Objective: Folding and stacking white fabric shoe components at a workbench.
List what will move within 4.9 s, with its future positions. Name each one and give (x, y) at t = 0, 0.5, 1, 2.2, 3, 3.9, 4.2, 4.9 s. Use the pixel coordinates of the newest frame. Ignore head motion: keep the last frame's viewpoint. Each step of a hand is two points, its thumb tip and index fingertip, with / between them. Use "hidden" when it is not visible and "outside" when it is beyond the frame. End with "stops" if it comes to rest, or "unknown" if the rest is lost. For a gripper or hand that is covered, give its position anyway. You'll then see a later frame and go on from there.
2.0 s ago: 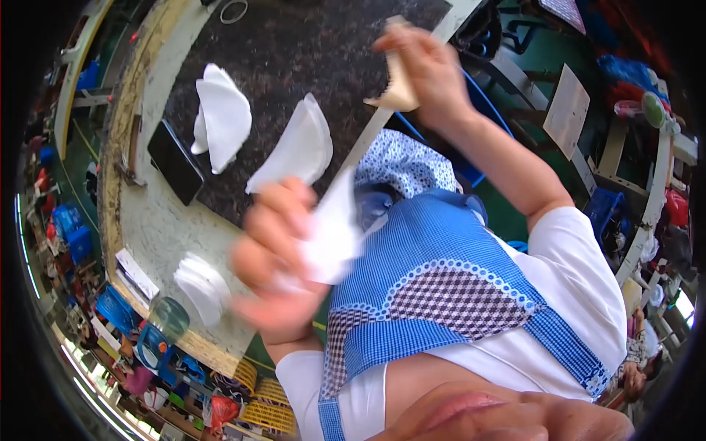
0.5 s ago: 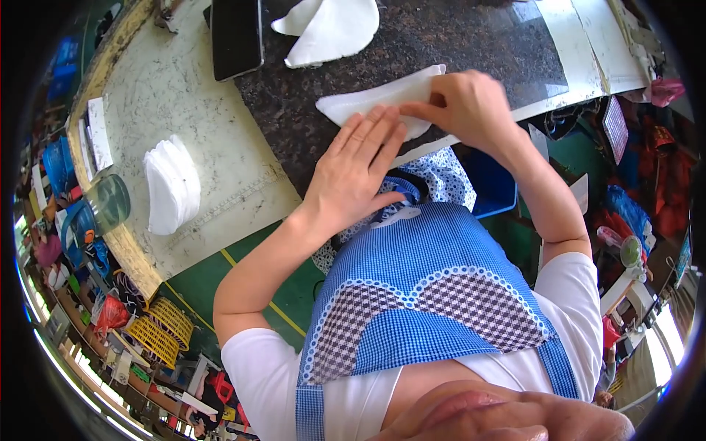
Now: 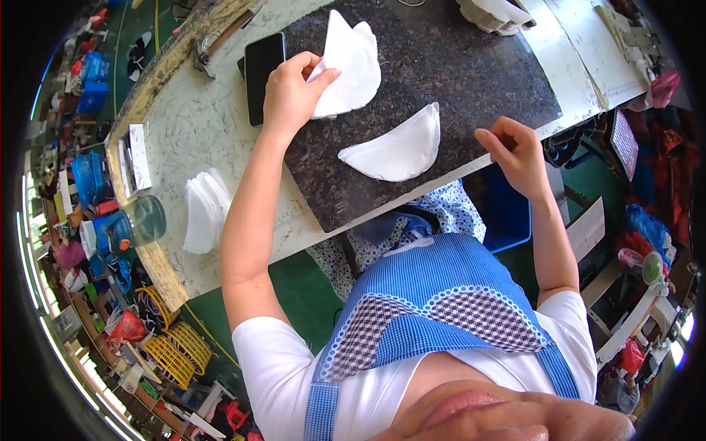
white crescent fabric piece: (347, 71) (404, 141) (407, 156) stops
stack of paper-backed scalloped pieces: (499, 9) outside outside (386, 84) (380, 66) (397, 69) (368, 59) (364, 41)
small stack of paper-backed scalloped pieces: hidden hidden hidden hidden hidden (426, 72) (436, 63) (480, 64)
left hand: (343, 69)/(323, 71) (391, 157)/(383, 139) (416, 112)/(404, 73) (375, 88)/(394, 72) (391, 78)/(377, 50) (393, 70)/(399, 73) (384, 57)/(388, 54) (374, 58)/(366, 41)
right hand: (481, 134)/(493, 148) (499, 8)/outside (503, 7)/outside (443, 101)/(411, 105) (436, 91)/(416, 87) (439, 103)/(426, 91) (446, 96)/(439, 83) (494, 75)/(509, 43)

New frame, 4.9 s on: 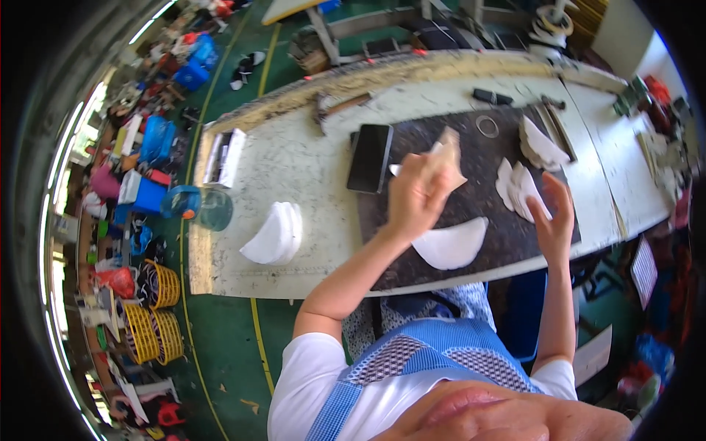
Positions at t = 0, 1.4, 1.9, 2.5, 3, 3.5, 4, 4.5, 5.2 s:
stack of paper-backed scalloped pieces: (446, 160) (454, 191) (444, 191) (447, 195) (459, 190) (454, 198) (457, 195) (468, 205) (469, 211)
left hand: (448, 173)/(446, 158) (452, 197)/(445, 195) (455, 200)/(453, 193) (452, 202)/(453, 191) (444, 187)/(457, 195) (452, 205)/(458, 198) (444, 186)/(456, 200) (451, 202)/(458, 203) (463, 199)/(465, 208)
right hand: (528, 200)/(545, 176) (461, 209)/(468, 206) (481, 206)/(476, 211) (479, 212)/(476, 208) (488, 211)/(483, 207) (484, 219)/(479, 216) (482, 218)/(476, 215) (484, 223)/(482, 220) (484, 231)/(488, 220)

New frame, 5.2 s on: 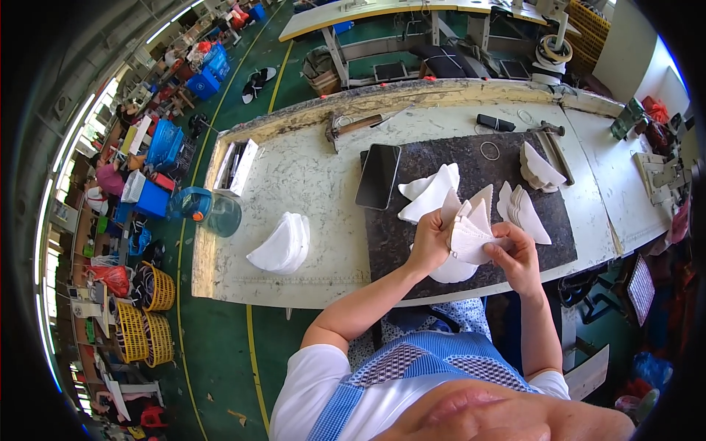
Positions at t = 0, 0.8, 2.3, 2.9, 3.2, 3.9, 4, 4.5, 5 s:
stack of paper-backed scalloped pieces: (472, 229) (521, 214) stops
white scalloped adhesive piece: (451, 207) (478, 217) (291, 395) (257, 365) (319, 324) (394, 326) (401, 324) (437, 331) (446, 260)
left hand: (468, 217)/(469, 226) (465, 214)/(462, 205) (267, 385)/(256, 367) (269, 361)/(244, 354) (385, 373)/(372, 367) (386, 281)/(410, 298) (406, 294)/(420, 298) (431, 329)/(427, 282) (429, 257)/(417, 237)
right hand: (486, 248)/(490, 238) (511, 212)/(503, 215) (262, 365)/(269, 360) (253, 337)/(253, 344) (303, 266)/(308, 277) (532, 310)/(537, 305) (532, 306)/(537, 301) (448, 338)/(452, 339) (466, 261)/(475, 271)

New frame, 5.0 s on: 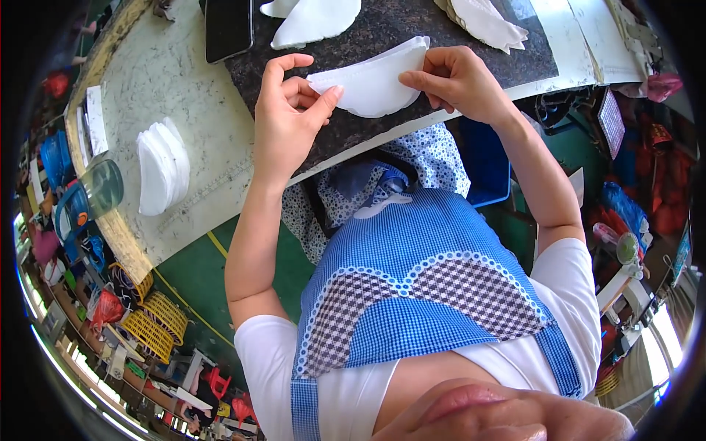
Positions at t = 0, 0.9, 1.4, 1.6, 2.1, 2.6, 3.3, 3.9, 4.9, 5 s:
white scalloped adhesive piece: (370, 86) (405, 69) hidden hidden hidden hidden hidden hidden hidden hidden
white crescent fabric piece: (320, 19) (350, 150) (381, 78) (374, 68) (397, 90) (393, 83) stops
white scalloped adhesive piece: hidden hidden hidden (474, 0) (489, 6) (429, 70) (444, 177) (468, 89) (474, 154) (483, 128)
left hand: (342, 88)/(314, 66) (335, 189)/(335, 187) (345, 116)/(333, 66) (385, 153)/(384, 94) (403, 120)/(408, 83) (432, 55)/(408, 53) (455, 140)/(474, 101) (446, 177)/(457, 194) (442, 175)/(432, 182) (444, 178)/(432, 191)
right hand: (404, 80)/(420, 90) (496, 82)/(449, 35) (410, 74)/(424, 29) (448, 42)/(458, 24) (509, 18)/(517, 19) (451, 37)/(445, 43) (469, 111)/(458, 123) (474, 13)/(456, 34) (460, 159)/(458, 149) (486, 103)/(475, 110)

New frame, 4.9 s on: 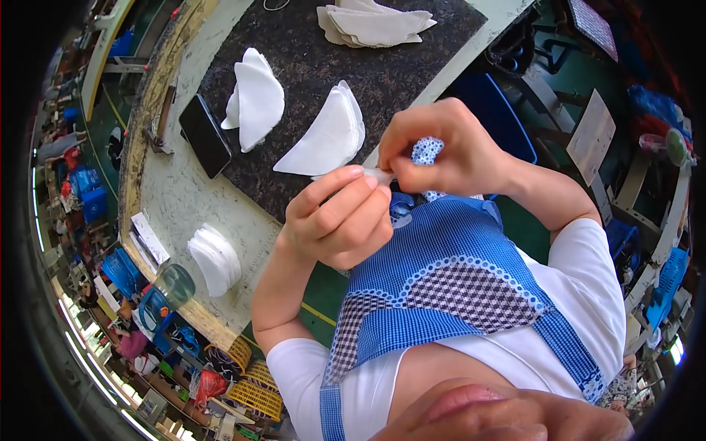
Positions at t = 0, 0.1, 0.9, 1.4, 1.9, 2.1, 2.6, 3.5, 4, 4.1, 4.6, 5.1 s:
white scalloped adhesive piece: (377, 176) (366, 154) (345, 180) (288, 222) (354, 223) (304, 163) (320, 143) (322, 144) hidden hidden hidden hidden
tan backing paper: hidden hidden (368, 149) (479, 121) hidden hidden hidden hidden hidden hidden hidden hidden
white crescent fabric piece: (258, 104) (258, 104) (258, 104) (258, 104) (258, 104) (258, 104) (258, 104) (259, 104) (359, 109) (349, 107) stops
white scalloped adhesive piece: hidden hidden hidden hidden hidden hidden hidden (384, 24) outside (388, 1) (304, 112) (324, 156)
left hand: (384, 198)/(381, 207) (386, 200)/(380, 215) (367, 203)/(357, 218) (197, 211)/(243, 215) (358, 222)/(315, 172) (310, 178)/(262, 150) (316, 167)/(307, 174) (252, 133)/(257, 141) (341, 135)/(330, 117) (346, 118)/(335, 94) (281, 118)/(279, 133) (294, 169)/(296, 161)
right hand: (402, 174)/(393, 167) (405, 108)/(398, 122) (369, 122)/(355, 142) (479, 94)/(478, 101) (395, 200)/(397, 198) (355, 143)/(367, 135) (362, 122)/(382, 97) (436, 30)/(434, 22) (433, 5)/outside outside (290, 59)/(278, 63) (272, 76)/(268, 78)

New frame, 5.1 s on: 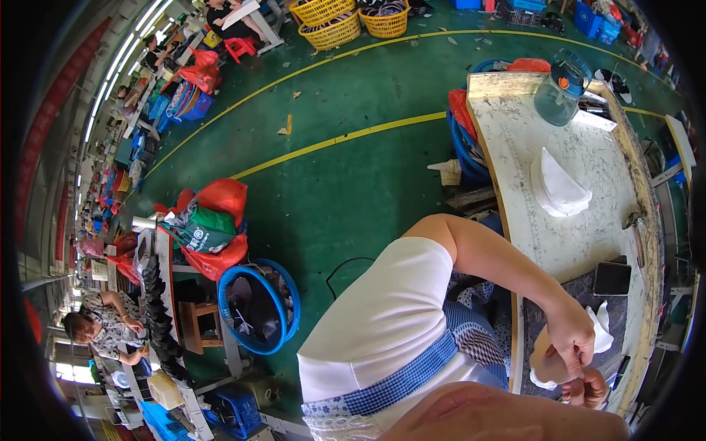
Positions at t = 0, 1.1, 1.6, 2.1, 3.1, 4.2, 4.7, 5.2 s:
white scalloped adhesive piece: (549, 358) (533, 364) (555, 368) (568, 366) (554, 357) (564, 338) (573, 325) (511, 372)
left hand: (573, 379)/(569, 364) (557, 389)/(579, 374) (558, 369)/(585, 371) (565, 364)/(567, 370) (610, 324)/(571, 340) (616, 276)/(579, 295) (617, 285)/(588, 320) (520, 371)/(566, 343)
right hand: (594, 366)/(595, 360) (562, 390)/(554, 389) (562, 374)/(558, 378) (573, 373)/(566, 357) (551, 368)/(557, 362) (548, 393)/(541, 391) (455, 418)/(450, 414) (507, 387)/(495, 394)

